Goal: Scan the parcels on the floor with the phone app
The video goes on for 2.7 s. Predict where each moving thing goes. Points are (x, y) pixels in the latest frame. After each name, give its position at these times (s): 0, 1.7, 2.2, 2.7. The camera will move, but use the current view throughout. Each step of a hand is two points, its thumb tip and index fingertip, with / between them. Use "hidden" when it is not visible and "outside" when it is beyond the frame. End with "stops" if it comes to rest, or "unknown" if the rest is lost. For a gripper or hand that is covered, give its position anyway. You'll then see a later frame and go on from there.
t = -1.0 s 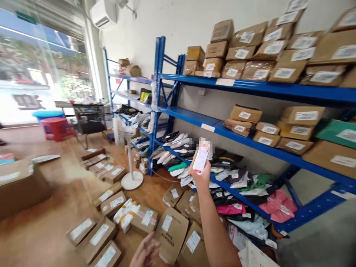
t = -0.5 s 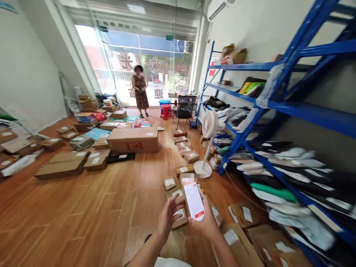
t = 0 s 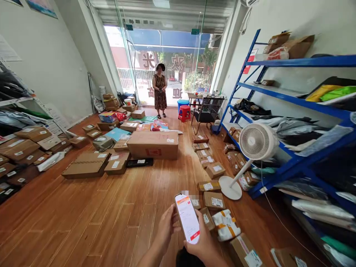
smartphone: (187, 218) (197, 106) (185, 99) (181, 97)
right hand: (188, 242)/(192, 210) (196, 105)/(197, 107) (185, 97)/(184, 99) (182, 96)/(181, 98)

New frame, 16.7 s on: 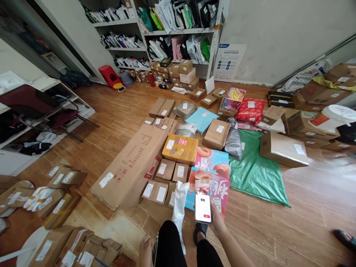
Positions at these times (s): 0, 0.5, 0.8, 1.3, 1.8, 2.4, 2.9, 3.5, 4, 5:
smartphone: (203, 203) (168, 167) (164, 153) (164, 144) (163, 144) (162, 145) (160, 147) (159, 148) (158, 149) (155, 151)
right hand: (209, 199)/(205, 196) (171, 164)/(170, 164) (167, 152)/(166, 153) (166, 143)/(165, 144) (166, 143)/(165, 144) (162, 146)/(164, 144) (159, 149)/(162, 146) (158, 150)/(161, 147) (156, 151)/(160, 147) (154, 156)/(157, 150)

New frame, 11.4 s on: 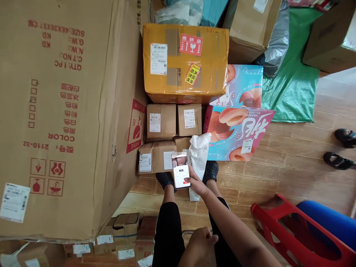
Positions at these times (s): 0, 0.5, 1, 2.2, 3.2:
smartphone: (181, 171) (189, 185) (227, 185) (217, 184) (212, 181)
long white bubble mailer: (198, 160) (198, 160) hidden (218, 133) (218, 133)
left hand: (218, 237)/(212, 242) (197, 223)/(196, 226) unknown
right hand: (184, 181)/(183, 165) (195, 192)/(193, 178) (235, 188)/(229, 180) (224, 187)/(218, 179) (219, 183)/(213, 176)

